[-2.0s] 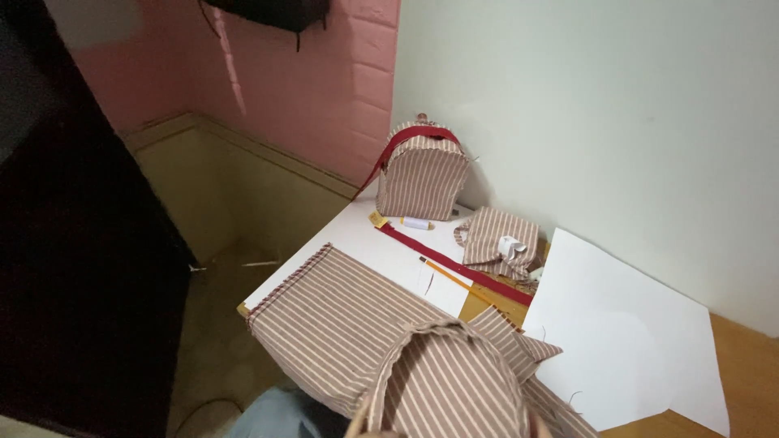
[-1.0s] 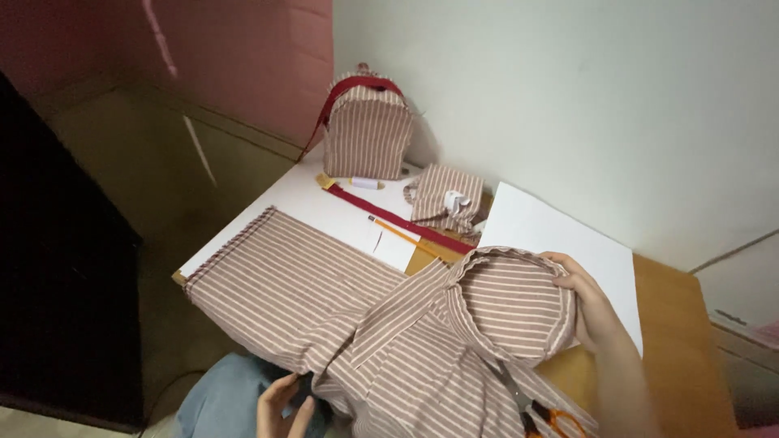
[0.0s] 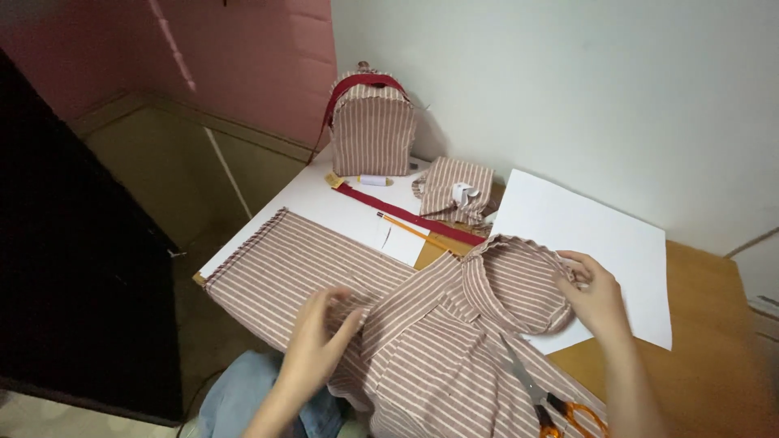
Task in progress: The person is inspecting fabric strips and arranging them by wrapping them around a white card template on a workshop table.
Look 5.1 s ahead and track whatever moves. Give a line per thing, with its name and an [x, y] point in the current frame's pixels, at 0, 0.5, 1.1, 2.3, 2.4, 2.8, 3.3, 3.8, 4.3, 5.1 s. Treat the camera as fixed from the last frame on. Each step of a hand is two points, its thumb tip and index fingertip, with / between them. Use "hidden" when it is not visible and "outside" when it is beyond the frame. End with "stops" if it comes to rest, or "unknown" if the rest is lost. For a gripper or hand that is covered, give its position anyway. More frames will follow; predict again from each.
round striped fabric pouch: [520, 285] [530, 263] [443, 274] [391, 280] [391, 280] [401, 283] [395, 257] [397, 244] stops
striped fabric strip: [392, 307] [393, 301] [294, 270] [457, 315] [460, 321] [533, 295] [614, 326] [627, 319] [606, 321] [506, 317]
striped fabric strip: [458, 304] [458, 304] [458, 304] [458, 304] [458, 304] [458, 304] [458, 304] [458, 304] [505, 267] [486, 266]
left hand: [360, 312]/[353, 297] [397, 291]/[394, 294] [273, 250]/[274, 249] [456, 320]/[450, 330] [459, 332]/[453, 344] [396, 259]/[383, 227] [372, 226]/[385, 216] [449, 251]/[472, 242] [503, 250]/[502, 254] [467, 233]/[484, 248]
right hand: [559, 279]/[556, 255] [576, 261]/[578, 244] [486, 247]/[479, 231] [468, 269]/[457, 258] [469, 271]/[459, 263] [549, 248]/[537, 244] [619, 241]/[606, 233] [627, 244]/[619, 229] [616, 237]/[609, 229] [518, 272]/[504, 274]

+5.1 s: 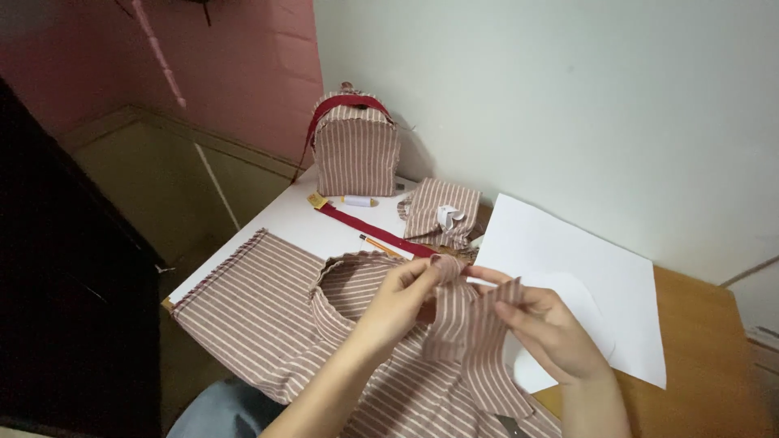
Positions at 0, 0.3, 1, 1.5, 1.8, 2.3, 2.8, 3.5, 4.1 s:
striped fabric strip: [489, 353] [467, 350] [470, 342] [466, 326] [458, 333] [456, 333] [445, 342] [437, 322] [405, 303]
striped fabric strip: [448, 314] [436, 283] [420, 289] [435, 280] hidden hidden hidden hidden hidden
left hand: [444, 266]/[462, 281] [436, 281]/[444, 279] [417, 255]/[427, 280] [446, 267]/[466, 293] [424, 258]/[429, 262] [446, 278]/[461, 300] [447, 295]/[449, 325] [429, 277]/[455, 293] [346, 233]/[382, 224]
right hand: [498, 308]/[483, 310] [460, 314]/[448, 314] [482, 298]/[466, 299] [466, 288]/[473, 271] [460, 289]/[478, 265] [469, 287]/[476, 265] [475, 284]/[460, 281] [445, 320]/[437, 309] [427, 326]/[419, 322]

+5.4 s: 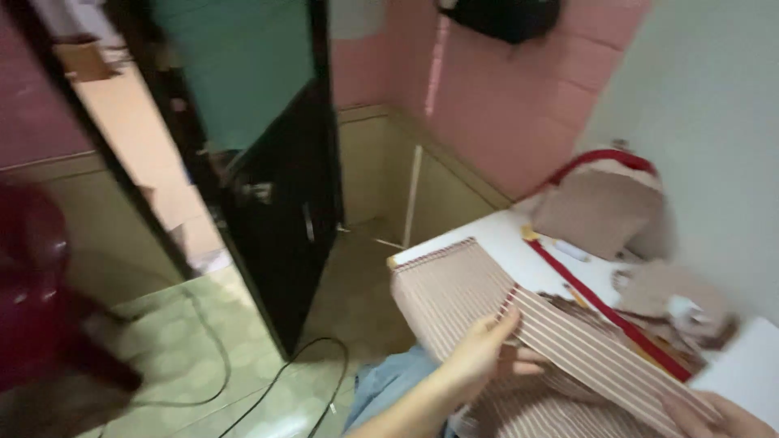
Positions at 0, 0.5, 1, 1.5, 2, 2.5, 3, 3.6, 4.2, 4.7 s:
striped fabric strip: [602, 363] [614, 361] [590, 367] outside outside outside outside outside outside outside
left hand: [518, 309]/[538, 320] [535, 317]/[543, 332] [520, 343]/[535, 336] outside outside outside outside outside outside/[520, 436] outside/[511, 430]
right hand: [669, 398]/[669, 401] [681, 410]/[676, 391] [687, 422]/[678, 405] outside/[671, 422] [640, 424]/[656, 408] [634, 425]/[647, 409] [635, 426]/[649, 404] [637, 423]/[642, 402] [668, 416]/[655, 410] outside

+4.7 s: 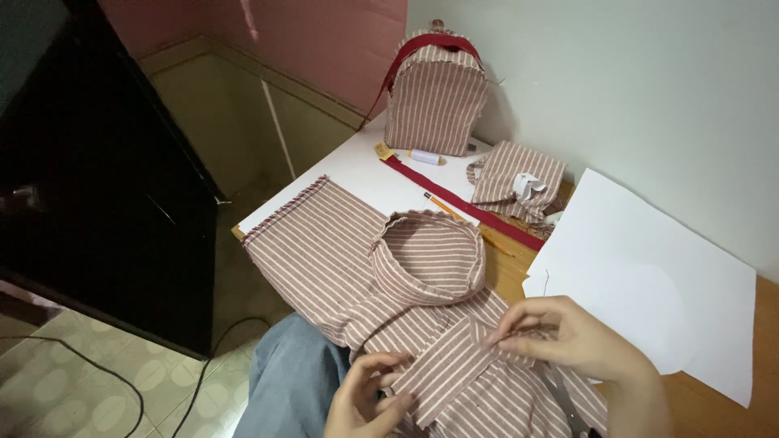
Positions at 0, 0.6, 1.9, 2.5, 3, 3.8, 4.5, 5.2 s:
striped fabric strip: [450, 367] [455, 364] [474, 332] [467, 336] [480, 361] [481, 363] [479, 363] [517, 371]
left hand: [413, 392]/[399, 363] [428, 402]/[418, 358] [439, 351]/[432, 333] [415, 341]/[421, 332] [459, 392]/[483, 357] [480, 414]/[489, 367] [462, 349]/[461, 315] [513, 356]/[504, 310]
right hand: [499, 348]/[491, 344] [497, 388]/[484, 372] [527, 318]/[513, 313] [515, 316]/[537, 337] [532, 374]/[502, 357] [521, 401]/[490, 376] [504, 343]/[497, 312] [521, 353]/[517, 327]

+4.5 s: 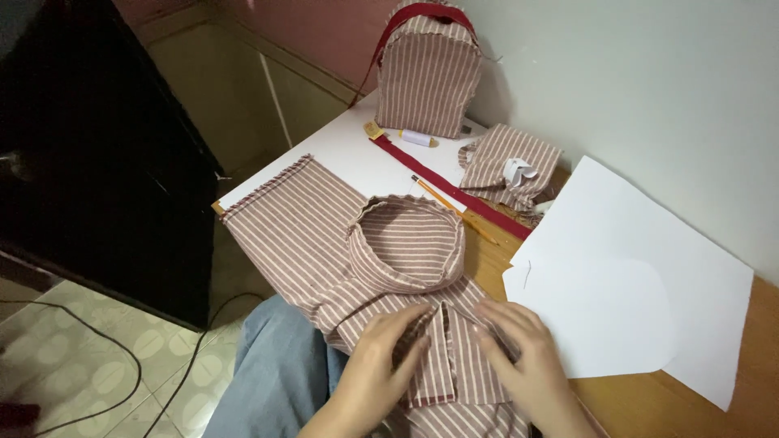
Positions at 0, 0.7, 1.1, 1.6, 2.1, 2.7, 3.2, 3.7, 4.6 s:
striped fabric strip: [448, 355] [484, 365] [517, 352] [520, 346] [518, 349] [513, 351] [512, 349] [513, 347] [510, 334]
left hand: [428, 340]/[431, 305] [478, 351]/[474, 304] [523, 327]/[521, 299] [524, 328]/[517, 298] [517, 315]/[524, 312] [516, 306]/[520, 310] [518, 316]/[517, 305] [523, 311]/[529, 300] [513, 291]/[520, 292]
right hand: [476, 335]/[473, 304] [493, 347]/[492, 320] [528, 334]/[529, 308] [532, 333]/[530, 308] [531, 333]/[531, 311] [519, 339]/[524, 317] [522, 333]/[526, 317] [520, 330]/[525, 312] [506, 340]/[513, 303]

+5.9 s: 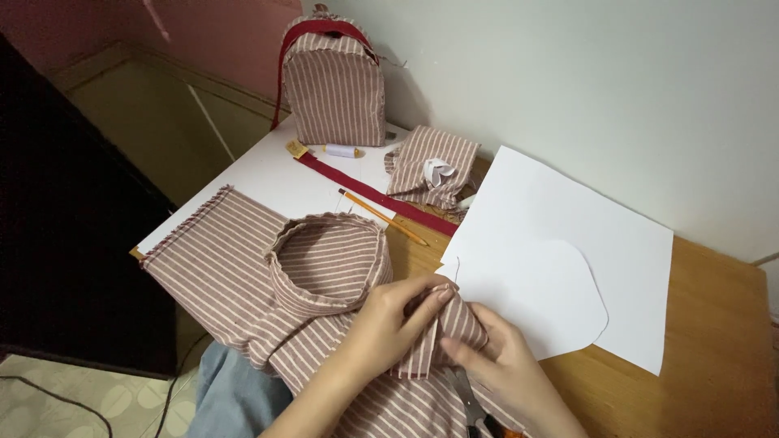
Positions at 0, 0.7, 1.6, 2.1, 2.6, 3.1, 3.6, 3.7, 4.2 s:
striped fabric strip: [441, 328] [451, 339] [455, 344] [457, 333] [452, 336] stops
left hand: [446, 299]/[451, 285] [444, 309]/[450, 288] [452, 308]/[454, 296] [452, 297]/[455, 291] [451, 296]/[452, 288] [452, 295]/[454, 293] [451, 292]/[454, 293] [456, 296]/[457, 296] [451, 301]/[456, 301]
right hand: [442, 343]/[439, 307] [462, 324]/[457, 312] [461, 323]/[454, 309] [443, 343]/[446, 313] [440, 348]/[442, 312] [433, 358]/[441, 349] [453, 331]/[456, 305] [459, 325]/[450, 312] [469, 314]/[459, 308]

